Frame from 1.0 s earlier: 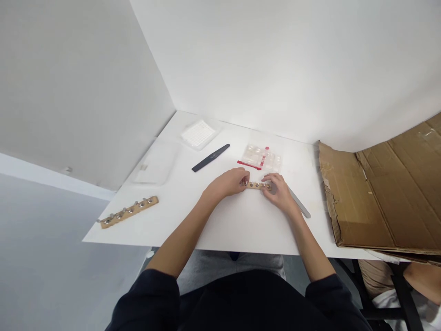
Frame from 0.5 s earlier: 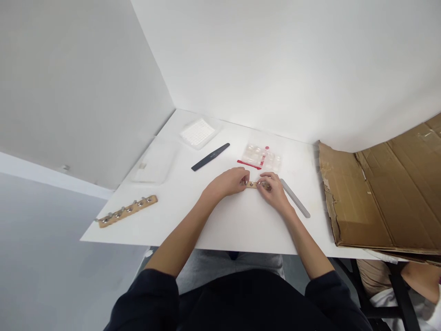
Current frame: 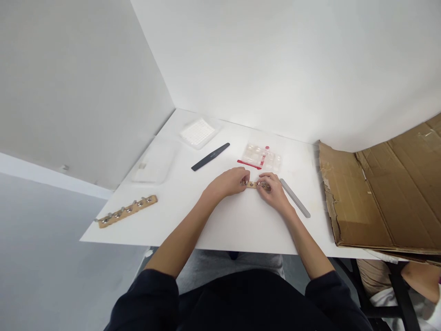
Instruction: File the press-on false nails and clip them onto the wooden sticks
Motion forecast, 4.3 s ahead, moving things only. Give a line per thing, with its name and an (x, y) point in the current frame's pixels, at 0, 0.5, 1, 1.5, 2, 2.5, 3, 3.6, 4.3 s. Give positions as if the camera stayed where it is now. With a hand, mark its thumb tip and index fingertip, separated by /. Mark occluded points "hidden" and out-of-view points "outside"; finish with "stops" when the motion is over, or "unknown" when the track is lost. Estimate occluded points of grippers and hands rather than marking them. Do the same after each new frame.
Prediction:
right hand: (258, 186)/(256, 184) (254, 184)/(252, 184) (273, 186)/(269, 177) (271, 188)/(267, 185) (271, 188)/(267, 185) (271, 188)/(267, 185) (271, 188)/(267, 185) (271, 186)/(270, 186) (272, 186)/(271, 187)

